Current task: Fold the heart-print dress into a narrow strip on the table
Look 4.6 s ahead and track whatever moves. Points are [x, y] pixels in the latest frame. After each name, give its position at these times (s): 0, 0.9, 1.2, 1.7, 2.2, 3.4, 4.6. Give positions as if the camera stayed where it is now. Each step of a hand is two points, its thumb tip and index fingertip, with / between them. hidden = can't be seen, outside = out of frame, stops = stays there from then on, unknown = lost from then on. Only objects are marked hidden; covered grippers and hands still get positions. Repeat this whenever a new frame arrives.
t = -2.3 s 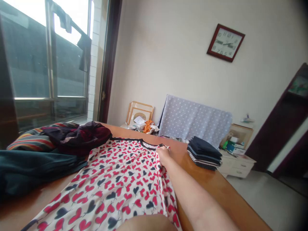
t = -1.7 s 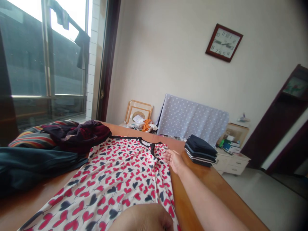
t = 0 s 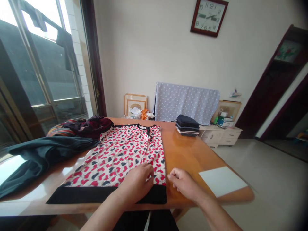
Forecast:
heart-print dress with black trim: [125, 157] [131, 155] [131, 153] [132, 143] [131, 138] [130, 144] [127, 144]
left hand: [151, 178]/[153, 178] [161, 191]/[164, 191] [164, 194]/[167, 195] [151, 151]/[149, 154] [147, 154]/[147, 154] [148, 156]/[148, 156] [146, 153]/[147, 154]
right hand: [170, 176]/[173, 181] [169, 155]/[171, 159] [166, 149]/[170, 153] [164, 137]/[164, 139] unknown

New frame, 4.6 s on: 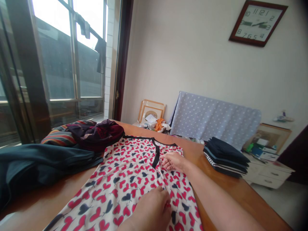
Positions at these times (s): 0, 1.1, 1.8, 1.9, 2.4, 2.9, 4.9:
heart-print dress with black trim: [139, 176] [138, 177] [140, 175] [140, 176] [140, 175] [142, 186] [142, 180]
left hand: [169, 208]/[169, 210] [166, 210]/[168, 213] [167, 217]/[170, 213] [167, 215]/[170, 212] [164, 216]/[168, 212] [167, 208]/[168, 210] [122, 146]/[117, 147]
right hand: [163, 157]/[163, 160] [158, 163]/[157, 164] [174, 151]/[174, 149] [175, 151]/[175, 148] [187, 159]/[183, 158] [182, 197]/[178, 202] [186, 197]/[181, 199]

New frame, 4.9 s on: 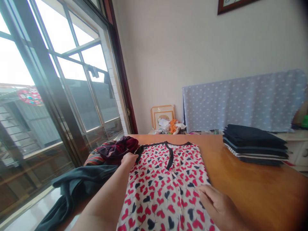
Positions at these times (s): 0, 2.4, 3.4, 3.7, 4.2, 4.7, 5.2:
heart-print dress with black trim: [164, 183] [169, 184] [176, 192] [177, 199] [181, 215] [183, 207] [184, 210]
left hand: [138, 155]/[135, 157] [155, 140]/[155, 141] [153, 170]/[152, 171] [141, 201]/[138, 198] [154, 221]/[151, 216] outside outside
right hand: [200, 194]/[197, 197] [199, 191]/[198, 198] [201, 194]/[200, 200] [201, 196]/[201, 203] [200, 196]/[202, 203] [202, 196]/[205, 205] [202, 196]/[206, 206]

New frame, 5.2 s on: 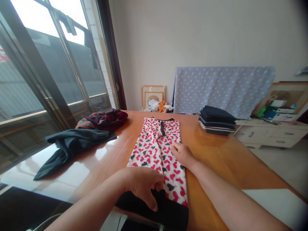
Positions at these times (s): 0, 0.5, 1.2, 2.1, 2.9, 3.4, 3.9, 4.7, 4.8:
heart-print dress with black trim: [159, 151] [160, 153] [156, 147] [154, 139] [154, 138] [157, 139] stops
left hand: [156, 211]/[162, 194] [151, 199]/[158, 199] [152, 156]/[150, 160] [148, 153]/[146, 157] [149, 151]/[144, 155] [149, 152]/[146, 154] stops
right hand: [172, 147]/[173, 153] [172, 147]/[172, 152] [167, 152]/[167, 155] [157, 122]/[157, 122] [163, 117]/[164, 118] [164, 117]/[165, 117] [165, 131]/[169, 133] [171, 127]/[172, 128] [171, 124]/[171, 126]

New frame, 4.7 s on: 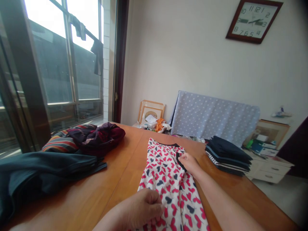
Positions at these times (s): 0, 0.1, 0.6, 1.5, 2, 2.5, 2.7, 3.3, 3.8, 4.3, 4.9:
heart-print dress with black trim: [168, 177] [168, 177] [168, 177] [162, 176] [163, 177] [170, 175] [169, 175] [169, 175] [169, 176] [162, 176] [163, 177]
left hand: [164, 213]/[159, 219] [164, 211]/[161, 216] [150, 184]/[152, 187] [149, 195]/[152, 190] [149, 194]/[151, 190] [150, 185]/[150, 187] [148, 188]/[149, 188] [148, 190]/[149, 189] [150, 188]/[148, 188] [149, 190]/[152, 188] [149, 192]/[150, 187]
right hand: [180, 158]/[181, 160] [180, 154]/[180, 156] [173, 154]/[173, 153] unknown

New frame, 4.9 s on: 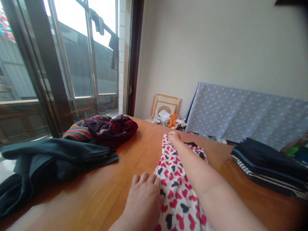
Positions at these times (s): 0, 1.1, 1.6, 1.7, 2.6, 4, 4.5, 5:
heart-print dress with black trim: [177, 178] [180, 180] [185, 179] [184, 178] [188, 204] outside outside outside
left hand: [163, 196]/[163, 189] [172, 204]/[170, 184] [172, 207]/[170, 189] [172, 208]/[170, 189] [174, 211]/[170, 194] unknown
right hand: [167, 133]/[169, 132] [183, 133]/[182, 131] [194, 146]/[195, 144] [197, 144]/[197, 144] [243, 215]/[234, 215] outside outside unknown

